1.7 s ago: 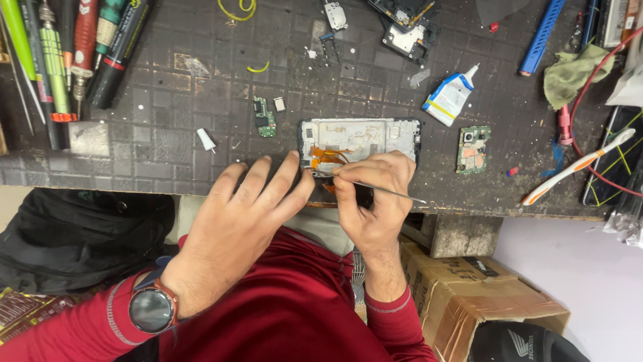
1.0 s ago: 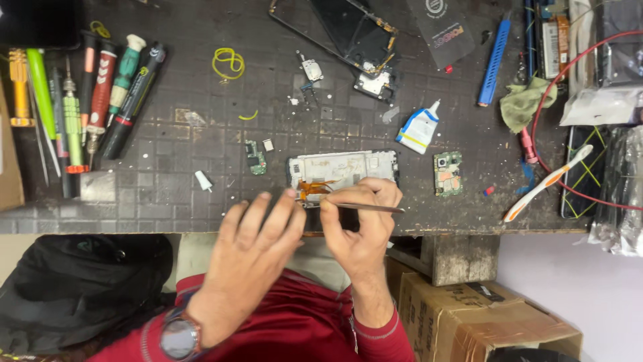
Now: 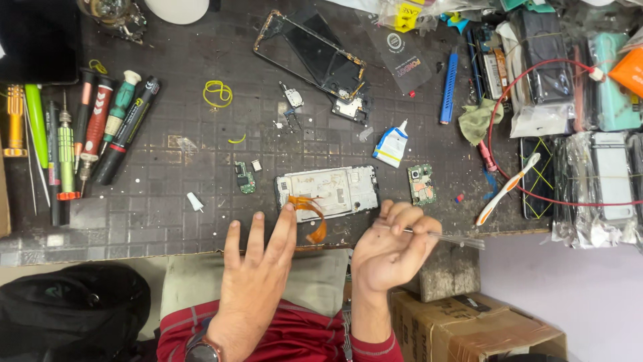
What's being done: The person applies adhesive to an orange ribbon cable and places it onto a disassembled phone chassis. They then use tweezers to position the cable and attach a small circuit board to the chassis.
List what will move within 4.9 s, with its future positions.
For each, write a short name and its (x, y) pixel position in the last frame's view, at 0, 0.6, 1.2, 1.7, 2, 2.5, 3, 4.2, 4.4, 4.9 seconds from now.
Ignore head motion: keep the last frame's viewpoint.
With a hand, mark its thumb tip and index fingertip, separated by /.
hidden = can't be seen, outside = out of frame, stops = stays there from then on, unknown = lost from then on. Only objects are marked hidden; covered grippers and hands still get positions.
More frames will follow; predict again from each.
metal tweezers: (432, 235) (372, 262) (469, 177) (475, 179) stops
green motherboard with camera: (421, 185) (421, 185) (421, 185) (418, 185) (414, 189) (375, 189) (368, 189) stops
left hand: (277, 256)/(290, 217) (287, 251)/(286, 217) (287, 253)/(282, 216) (286, 256)/(281, 219) (289, 254)/(284, 218) (293, 258)/(287, 219) stops
right hand: (429, 233)/(418, 232) (366, 270)/(372, 260) (464, 187)/(480, 182) (402, 201)/(433, 194) (417, 200)/(432, 199) (387, 202)/(393, 204) (380, 199)/(386, 203) (369, 198)/(380, 185) (371, 200)/(376, 188) (361, 207)/(371, 184)

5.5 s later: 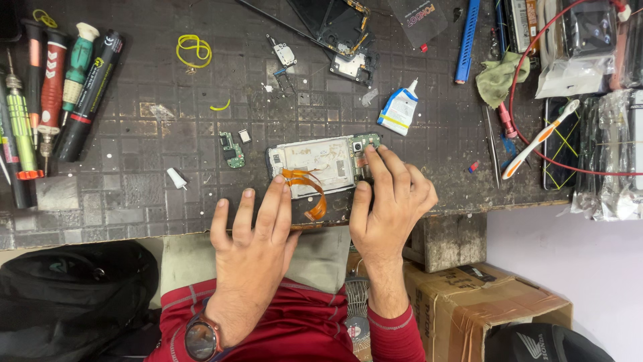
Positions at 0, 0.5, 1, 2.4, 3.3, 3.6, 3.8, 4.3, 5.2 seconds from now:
orange ribbon cable: (315, 186) (318, 186) (318, 178) (326, 170) stops
left hand: (296, 230)/(284, 189) (295, 230)/(285, 191) (293, 228)/(286, 191) (303, 240)/(289, 192) (329, 212)/(330, 165) (329, 210)/(332, 162) (330, 210)/(332, 164) (332, 213)/(333, 167) (321, 209)/(322, 169)
right hand: (361, 182)/(368, 152) (362, 181)/(369, 153) (310, 210)/(337, 170) (350, 167)/(362, 157) (356, 177)/(368, 161) (361, 189)/(354, 170) (365, 186)/(361, 164) (363, 181)/(364, 161) (365, 170)/(364, 158)

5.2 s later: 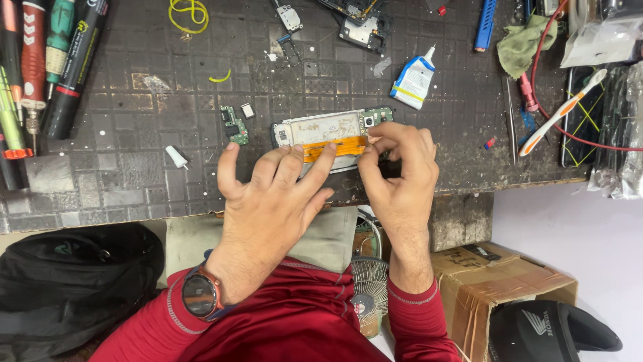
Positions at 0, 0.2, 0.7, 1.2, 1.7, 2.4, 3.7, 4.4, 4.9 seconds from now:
orange ribbon cable: (335, 148) (335, 148) (333, 149) (335, 149) (334, 149) (332, 152) (328, 154) (322, 151) (322, 153)
left hand: (327, 189)/(328, 148) (328, 190)/(330, 148) (328, 190)/(329, 147) (329, 193)/(319, 142) (331, 192)/(319, 142) (332, 193)/(316, 144) (329, 195)/(314, 146) (328, 199)/(316, 150) (327, 202)/(312, 157)
right hand: (373, 148)/(373, 135) (371, 151)/(374, 141) (369, 151)/(372, 137) (368, 154)/(357, 122) (349, 154)/(342, 130) (343, 149)/(343, 146) (341, 155)/(336, 140) (338, 148)/(342, 139) (337, 147)/(340, 136)

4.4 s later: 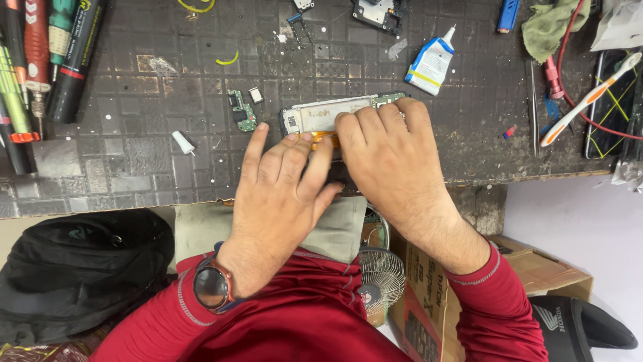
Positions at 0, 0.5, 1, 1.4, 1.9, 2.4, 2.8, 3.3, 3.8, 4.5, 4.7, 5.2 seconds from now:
left hand: (337, 188)/(326, 138) (336, 192)/(321, 145) (338, 190)/(322, 155) (334, 188)/(326, 149) (331, 178)/(353, 132) (331, 179)/(352, 133) (330, 179)/(352, 133) (332, 178)/(353, 135) (333, 180)/(354, 134) (333, 179)/(350, 135) stops
right hand: (348, 136)/(352, 127) (348, 135)/(351, 123) (368, 144)/(380, 126) (387, 136)/(397, 131) (384, 129)/(390, 118) (397, 150)/(394, 138) (392, 153)/(385, 137) (393, 150)/(391, 135) (393, 152)/(386, 139) (384, 168)/(385, 137) (384, 168)/(384, 134) (395, 172)/(388, 138)

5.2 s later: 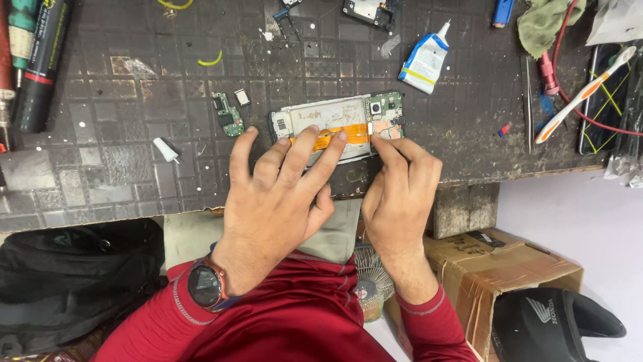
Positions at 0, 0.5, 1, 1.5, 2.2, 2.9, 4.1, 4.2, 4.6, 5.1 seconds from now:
left hand: (323, 179)/(340, 136) (322, 181)/(339, 136) (324, 179)/(342, 137) (323, 180)/(345, 142) (323, 182)/(316, 124) (321, 182)/(300, 124) (290, 193)/(294, 164) (291, 192)/(294, 166) (290, 196)/(294, 166) (285, 199)/(290, 174)
right hand: (389, 171)/(382, 136) (387, 166)/(386, 125) (383, 167)/(373, 127) stops

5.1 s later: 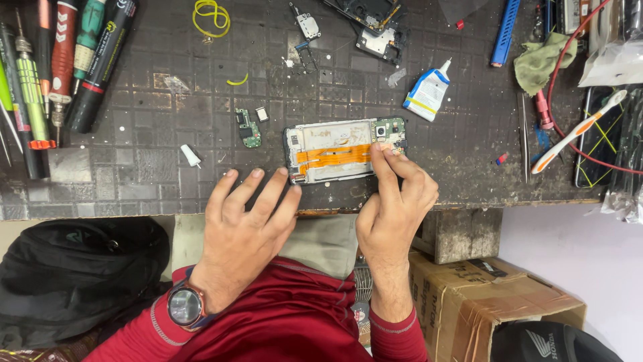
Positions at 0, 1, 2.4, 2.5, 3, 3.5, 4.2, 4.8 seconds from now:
orange ribbon cable: (334, 156) (333, 155) (359, 149) (359, 149) (359, 149) (331, 153) stops
small green circuit board: (248, 128) (248, 128) (254, 116) (273, 113) (342, 116) (341, 122) (344, 126) (315, 124)
left hand: (291, 212)/(297, 188) (263, 209)/(296, 178) (303, 197)/(304, 179) (302, 199)/(305, 174) (302, 196)/(277, 145) (307, 171)/(293, 139) (302, 167)/(298, 151) (295, 165)/(299, 140)
right hand: (385, 195)/(377, 147) (381, 193)/(374, 146) (244, 125)/(249, 96) (256, 123)/(266, 102) (356, 109)/(363, 90) (350, 117)/(357, 113) (355, 121)/(362, 116) (338, 111)/(334, 102)

